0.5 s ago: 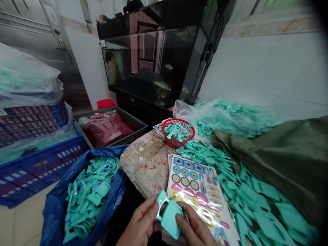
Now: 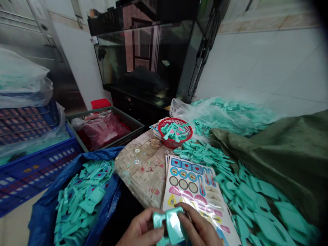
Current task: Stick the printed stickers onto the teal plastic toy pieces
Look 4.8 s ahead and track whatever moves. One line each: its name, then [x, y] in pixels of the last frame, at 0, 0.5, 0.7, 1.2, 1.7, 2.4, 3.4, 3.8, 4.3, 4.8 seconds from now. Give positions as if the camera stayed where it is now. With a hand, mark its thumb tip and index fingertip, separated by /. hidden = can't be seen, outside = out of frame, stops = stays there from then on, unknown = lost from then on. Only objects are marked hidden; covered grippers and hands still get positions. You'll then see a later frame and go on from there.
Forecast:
teal plastic toy monitor: [170, 227] [166, 206] [166, 198] [171, 183] [172, 182] [171, 182] [172, 184] [166, 182] [166, 190] [168, 207]
blue sticker with red heart: [176, 163] [176, 163] [176, 163] [176, 163] [176, 163] [176, 163] [187, 162] [182, 169] [174, 177] [177, 186]
left hand: [164, 228]/[168, 221] [167, 199]/[172, 197] [166, 187]/[171, 188] [171, 176]/[174, 179] [172, 175]/[174, 177] [172, 175]/[174, 177] [173, 176]/[174, 178] [166, 175]/[171, 175] [167, 181]/[171, 180] [170, 195]/[175, 194]
right hand: [179, 216]/[175, 205] [192, 180]/[185, 175] [186, 166]/[185, 172] [186, 161]/[185, 163] [186, 165]/[185, 168] [186, 165]/[185, 168] [190, 154]/[194, 163] [189, 169]/[193, 178] [182, 183]/[182, 187] [182, 189]/[187, 199]

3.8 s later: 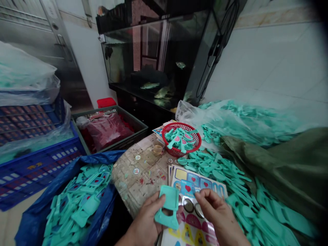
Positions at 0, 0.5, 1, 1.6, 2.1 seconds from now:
teal plastic toy monitor: [168, 206] [167, 225] outside outside outside
blue sticker with red heart: [188, 189] [178, 198] [182, 214] [190, 236] [178, 243]
left hand: [169, 196]/[174, 195] [169, 212]/[174, 208] [172, 237]/[179, 231] outside/[188, 236] outside/[189, 236]
right hand: [197, 192]/[201, 202] [188, 210]/[187, 214] [187, 221]/[194, 236] [199, 238]/[195, 241] [188, 240]/outside

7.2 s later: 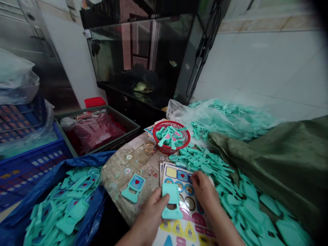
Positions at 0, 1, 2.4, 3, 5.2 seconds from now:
teal plastic toy monitor: [171, 200] [170, 202] [169, 211] [168, 212] [142, 180]
blue sticker with red heart: [182, 176] [182, 176] [169, 203] [167, 203] [141, 175]
left hand: [172, 193]/[174, 191] [172, 194]/[173, 192] [153, 195]/[169, 193] [152, 197]/[169, 192] [153, 200]/[152, 182]
right hand: [193, 176]/[191, 178] [192, 181]/[192, 184] [176, 205]/[182, 214] [174, 207]/[181, 215] [239, 189]/[236, 186]

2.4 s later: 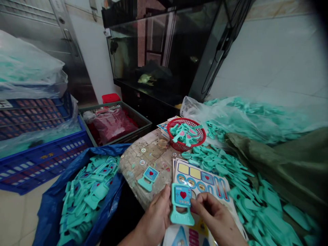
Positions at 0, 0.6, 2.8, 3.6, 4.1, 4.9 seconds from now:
teal plastic toy monitor: [181, 203] [181, 204] [156, 171] stops
teal plastic toy monitor: hidden hidden hidden [189, 203] [188, 201] [191, 209]
blue sticker with red heart: [183, 195] [181, 195] [155, 167] stops
blue sticker with red heart: [207, 178] [207, 178] [207, 178] [207, 178] [207, 178] [210, 171]
left hand: [169, 186]/[184, 186] [168, 187]/[184, 185] [168, 190]/[167, 174] [193, 196]/[192, 192] [192, 193]/[190, 190] [198, 206]/[197, 204]
right hand: [191, 198]/[196, 207] [189, 199]/[196, 208] [260, 192]/[255, 190] [221, 183]/[218, 185] [218, 186]/[217, 189] [217, 171]/[222, 180]

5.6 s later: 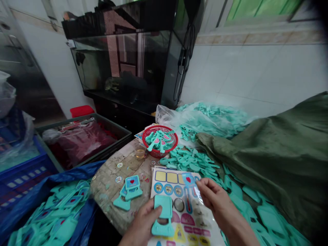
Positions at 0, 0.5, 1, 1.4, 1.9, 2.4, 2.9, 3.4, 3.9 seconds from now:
teal plastic toy monitor: [163, 215] [161, 229] [156, 222] [156, 232] [157, 231] [159, 223] stops
blue sticker with red heart: [188, 180] [169, 200] [162, 203] [164, 206] [181, 200] [168, 209] [161, 214] stops
left hand: [166, 205]/[168, 202] [159, 204]/[167, 207] [160, 204]/[157, 215] [161, 213]/[160, 220] [160, 219]/[153, 192] [164, 230]/[164, 204] [165, 233]/[165, 206] [165, 233]/[164, 208] [166, 234]/[165, 208]
right hand: [198, 180]/[203, 191] [179, 201]/[184, 209] [179, 206]/[176, 202] [168, 210]/[172, 217] [186, 201]/[183, 205] [173, 209]/[173, 216] [168, 212]/[172, 222] [167, 212]/[177, 227] [166, 214]/[177, 230]

